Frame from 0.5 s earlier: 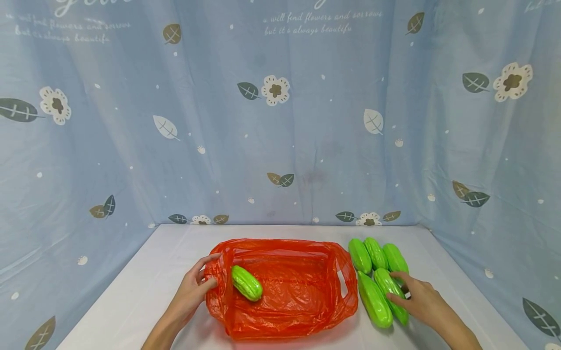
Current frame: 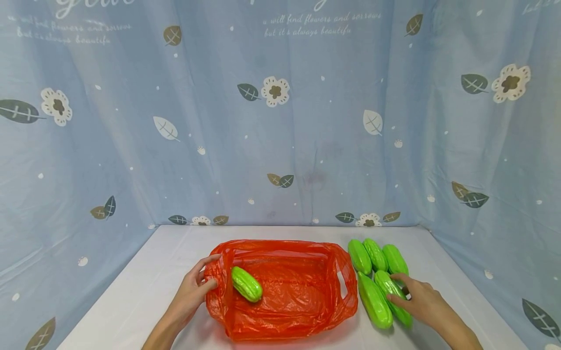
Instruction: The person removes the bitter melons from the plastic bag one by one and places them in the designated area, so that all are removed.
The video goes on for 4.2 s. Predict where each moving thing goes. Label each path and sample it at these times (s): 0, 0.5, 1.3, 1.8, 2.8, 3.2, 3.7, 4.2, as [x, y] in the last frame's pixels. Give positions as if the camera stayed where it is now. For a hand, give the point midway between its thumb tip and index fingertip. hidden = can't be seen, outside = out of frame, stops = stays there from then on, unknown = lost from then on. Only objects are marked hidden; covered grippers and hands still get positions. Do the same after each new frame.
right hand: [388, 291] [389, 283] [351, 257] [329, 251] [286, 272] [269, 272] [254, 275] [239, 278]

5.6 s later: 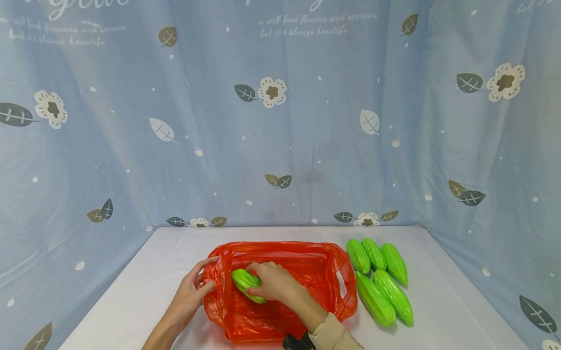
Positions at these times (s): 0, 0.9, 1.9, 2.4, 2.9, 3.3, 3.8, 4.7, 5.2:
green bitter melon: [249, 286] [272, 286] [311, 283] [336, 280] [358, 276] [385, 280] [409, 285] [420, 301] [421, 302]
right hand: [243, 286] [267, 286] [307, 283] [332, 279] [355, 274] [382, 279] [406, 280] [417, 298] [417, 299]

